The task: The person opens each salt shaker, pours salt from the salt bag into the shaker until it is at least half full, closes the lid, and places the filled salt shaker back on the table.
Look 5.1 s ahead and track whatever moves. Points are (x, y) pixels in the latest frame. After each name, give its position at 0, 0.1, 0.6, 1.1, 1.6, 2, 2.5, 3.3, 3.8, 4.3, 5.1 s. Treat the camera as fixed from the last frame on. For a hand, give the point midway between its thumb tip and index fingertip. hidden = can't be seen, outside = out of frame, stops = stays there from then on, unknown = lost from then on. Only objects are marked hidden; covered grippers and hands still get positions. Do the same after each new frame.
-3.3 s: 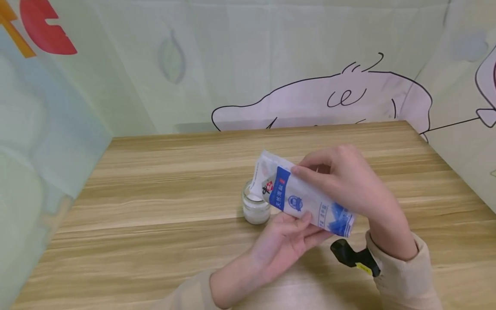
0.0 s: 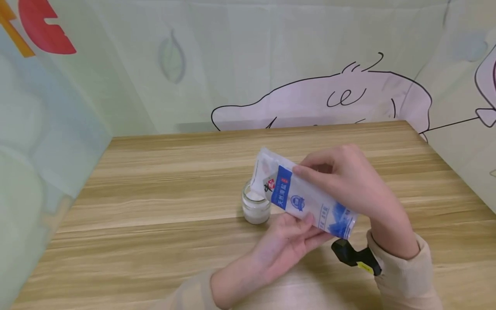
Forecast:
white and blue salt bag: (301, 193) (302, 193) (301, 195) (299, 195) (298, 194) (301, 195) (306, 194) (305, 189) (302, 189) (301, 187) (300, 180)
left hand: (310, 205) (310, 206) (310, 206) (308, 204) (306, 203) (308, 204) (311, 208) (307, 204) (306, 207) (303, 208) (298, 203)
right hand: (286, 174) (286, 174) (285, 176) (285, 176) (284, 175) (286, 174) (290, 175) (296, 174) (304, 181) (309, 184) (313, 181)

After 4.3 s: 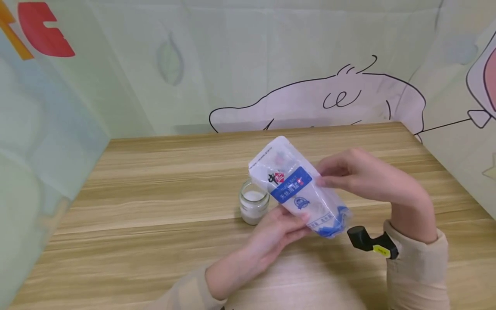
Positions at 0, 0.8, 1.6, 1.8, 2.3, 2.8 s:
white and blue salt bag: (296, 187) (295, 180) (297, 175) (296, 173) (298, 164) (297, 155)
left hand: (299, 207) (294, 203) (293, 203) (291, 200) (290, 193) (285, 186)
right hand: (304, 184) (307, 181) (312, 180) (313, 177) (316, 170) (316, 163)

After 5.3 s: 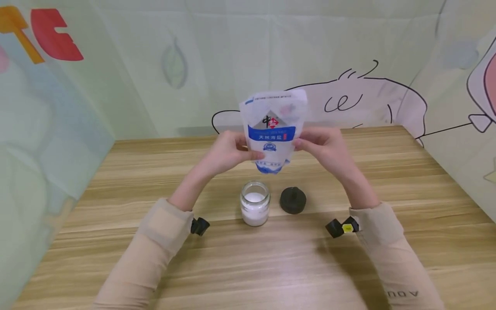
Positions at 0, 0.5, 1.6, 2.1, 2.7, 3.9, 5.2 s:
white and blue salt bag: (272, 132) (270, 138) (265, 147) stops
left hand: (253, 153) (252, 157) (248, 162) stops
right hand: (282, 139) (278, 143) (271, 151) stops

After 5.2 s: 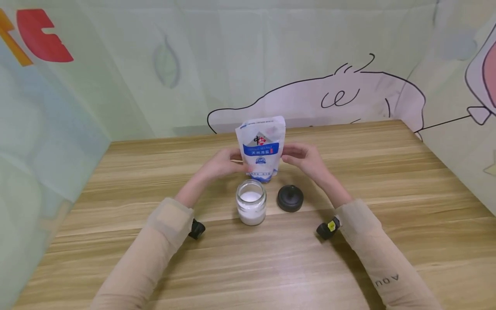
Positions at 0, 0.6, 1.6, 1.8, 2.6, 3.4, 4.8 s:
black round shaker lid: (290, 198) (290, 198) (290, 198) (290, 198) (290, 198) (290, 198) (275, 183)
left hand: (242, 162) (230, 165) (229, 179) (231, 182) (243, 187) (249, 193) (249, 196)
right hand: (271, 153) (275, 159) (275, 185) (273, 189) (272, 195) (274, 200) (258, 185)

